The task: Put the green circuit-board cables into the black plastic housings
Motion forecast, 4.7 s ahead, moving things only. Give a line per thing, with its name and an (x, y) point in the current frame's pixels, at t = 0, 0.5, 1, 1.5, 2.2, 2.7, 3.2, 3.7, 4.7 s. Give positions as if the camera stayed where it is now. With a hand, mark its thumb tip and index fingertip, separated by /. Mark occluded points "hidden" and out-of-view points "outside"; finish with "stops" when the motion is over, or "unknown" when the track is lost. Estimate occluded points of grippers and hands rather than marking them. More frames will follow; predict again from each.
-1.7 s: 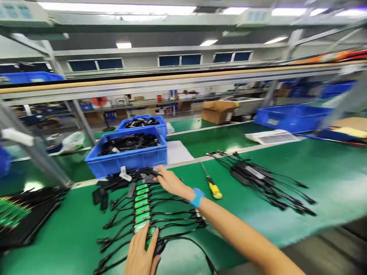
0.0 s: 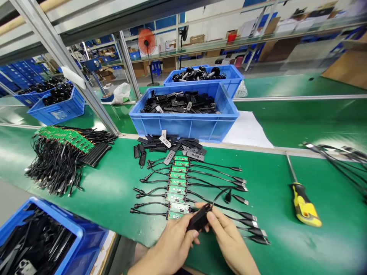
green circuit-board cable: (198, 220) (343, 206) hidden hidden hidden hidden hidden hidden hidden
green circuit-board cable: (175, 216) (189, 218) (180, 224) (171, 210) (185, 231) (203, 230) outside hidden hidden
green circuit-board cable: (179, 208) (179, 208) (179, 208) (179, 208) (179, 208) (179, 208) (180, 207) (179, 211) (181, 218)
black plastic housing cover: (199, 219) (343, 206) hidden hidden hidden hidden hidden hidden hidden
black plastic housing cover: hidden hidden hidden (206, 156) (196, 226) (202, 222) outside hidden hidden
left hand: (198, 233)/(205, 225) (186, 231)/(188, 219) (171, 230)/(177, 220) (177, 216)/(182, 208) (207, 255)/(206, 228) (203, 238)/(206, 224) (169, 210)/(169, 205) (173, 216)/(173, 213) (202, 253)/(201, 217)
right hand: (206, 210)/(196, 208) (349, 187)/(334, 172) (249, 162)/(245, 162) (201, 157)/(202, 159) (201, 215)/(202, 209) (212, 211)/(200, 210) outside/(366, 179) unknown

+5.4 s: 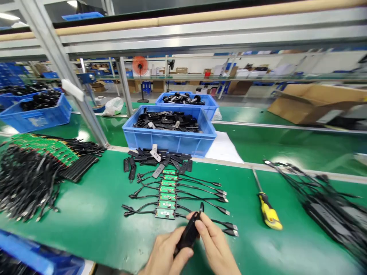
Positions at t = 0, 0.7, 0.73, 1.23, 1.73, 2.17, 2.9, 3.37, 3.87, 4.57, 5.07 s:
green circuit-board cable: (165, 213) (168, 222) (168, 221) (159, 206) (176, 220) (177, 222) (272, 201) hidden hidden hidden hidden
green circuit-board cable: (166, 205) (166, 205) (166, 205) (166, 205) (166, 205) (166, 205) (170, 205) (170, 210) (169, 208) (188, 219) (201, 223)
black plastic housing cover: hidden hidden hidden (189, 161) (181, 223) (179, 223) (272, 201) hidden hidden hidden hidden
black plastic housing cover: hidden hidden hidden hidden (189, 165) (189, 165) (189, 165) (189, 165) (196, 163) (188, 221) (199, 222)
left hand: (192, 251)/(191, 230) (162, 228)/(166, 214) (163, 228)/(167, 215) (159, 216)/(161, 204) (190, 250)/(188, 222) (185, 237)/(188, 229) (169, 218)/(170, 203) (165, 215)/(166, 205) (169, 215)/(172, 211) (199, 239)/(198, 225) (197, 236)/(197, 212)
right hand: (199, 217)/(189, 215) (230, 173)/(227, 172) (219, 172)/(217, 171) (184, 161)/(185, 159) (184, 213)/(184, 204) (184, 216)/(185, 204) (275, 182)/(263, 174) (231, 169)/(233, 169) (193, 163)/(193, 160) (193, 213)/(194, 203) (216, 208)/(203, 210)

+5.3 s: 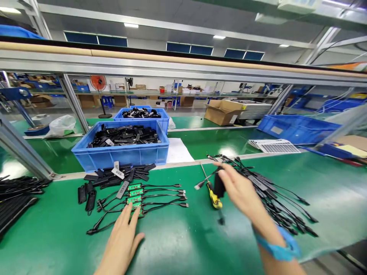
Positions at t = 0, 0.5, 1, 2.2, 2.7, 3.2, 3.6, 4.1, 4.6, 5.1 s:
green circuit-board cable: (136, 213) (136, 229) (131, 228) (157, 227) (191, 195) hidden hidden hidden hidden hidden
green circuit-board cable: (135, 205) (135, 205) (135, 205) (135, 205) (135, 213) (134, 221) (133, 228) (120, 226) (138, 230) (141, 233)
black plastic housing cover: (122, 189) (122, 189) (123, 186) (157, 228) (192, 195) hidden hidden hidden hidden hidden
black plastic housing cover: hidden hidden hidden hidden hidden hidden (148, 174) (145, 184) (151, 223) (150, 233)
left hand: (138, 231)/(140, 210) (132, 238)/(133, 226) (131, 234)/(135, 231) (159, 239)/(161, 229) unknown
right hand: (217, 171)/(211, 166) (167, 176)/(164, 177) (123, 189)/(123, 187) (161, 214)/(156, 217) (194, 182)/(187, 179) (207, 169)/(208, 164) (147, 178)/(149, 175) (146, 187)/(149, 193) (149, 233)/(147, 224) (146, 245)/(151, 240)

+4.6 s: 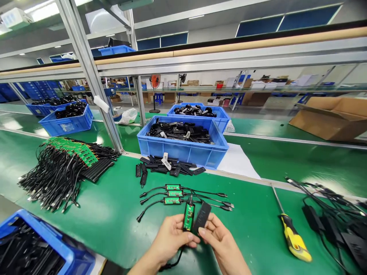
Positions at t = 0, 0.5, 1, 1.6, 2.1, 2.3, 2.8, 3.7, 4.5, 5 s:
green circuit-board cable: (189, 217) (191, 221) (195, 228) (256, 224) hidden hidden hidden hidden hidden hidden
green circuit-board cable: (172, 200) (172, 200) (172, 200) (172, 200) (174, 201) (174, 202) (175, 206) (190, 222) (199, 222) (336, 217)
black plastic housing cover: (201, 218) (196, 226) (196, 228) (255, 225) hidden hidden hidden hidden hidden hidden
black plastic housing cover: (198, 170) (198, 170) (198, 170) (198, 170) (198, 170) (199, 169) (209, 177) (194, 227) (199, 223) (337, 217)
left hand: (202, 238)/(199, 225) (205, 248)/(204, 230) (196, 244)/(204, 234) (191, 234)/(194, 209) (167, 204)/(168, 199) (166, 207)/(168, 200) (178, 211)/(178, 211) (203, 250)/(200, 232) (196, 235)/(202, 234) (171, 200)/(171, 193)
right hand: (199, 225)/(195, 217) (192, 235)/(195, 233) (203, 220)/(193, 217) (262, 209)/(247, 201) (258, 188)/(258, 187) (205, 173)/(205, 171) (213, 179)/(207, 180) (198, 212)/(197, 217) (203, 212)/(195, 218) (337, 200)/(329, 193)

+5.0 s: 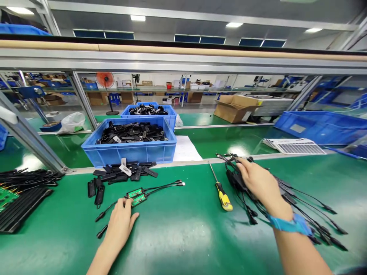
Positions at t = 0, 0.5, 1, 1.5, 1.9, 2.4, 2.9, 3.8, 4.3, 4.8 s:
green circuit-board cable: (138, 200) (134, 210) (138, 217) (149, 225) (153, 223) (157, 222) (228, 181) hidden hidden hidden
green circuit-board cable: (135, 193) (135, 193) (135, 193) (135, 193) (135, 193) (135, 193) (135, 193) (138, 200) (140, 200) (143, 199)
black plastic housing cover: hidden (150, 173) (154, 206) (152, 227) (154, 222) (157, 222) (227, 181) hidden hidden hidden
black plastic housing cover: hidden hidden hidden hidden hidden hidden hidden (145, 168) (153, 184) (151, 203)
left hand: (134, 211)/(133, 202) (138, 217)/(137, 214) (148, 231)/(149, 216) (164, 252)/(162, 229) (160, 238)/(164, 231) (160, 234)/(162, 226) (141, 205)/(138, 187) (142, 202)/(141, 202) unknown
right hand: (238, 166)/(235, 162) (152, 174)/(153, 173) (155, 202)/(153, 199) (154, 216)/(159, 213) (156, 209)/(150, 209) (158, 209)/(154, 216) (225, 166)/(215, 157) (144, 166)/(145, 162) (156, 187)/(156, 186) (152, 207)/(151, 189)

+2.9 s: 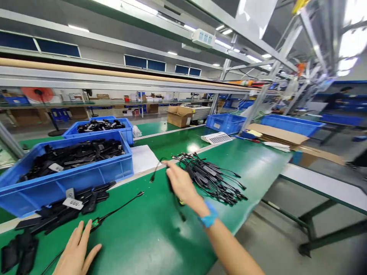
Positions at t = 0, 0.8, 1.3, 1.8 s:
green circuit-board cable: (93, 225) (90, 240) (93, 239) (96, 237)
black plastic housing cover: hidden (99, 195) (109, 211) (107, 236)
left hand: (97, 244)/(91, 223) (95, 241)/(96, 241) unknown
right hand: (167, 170)/(161, 163) (98, 193)/(99, 187) (112, 213)/(112, 212) (107, 240)/(105, 218)

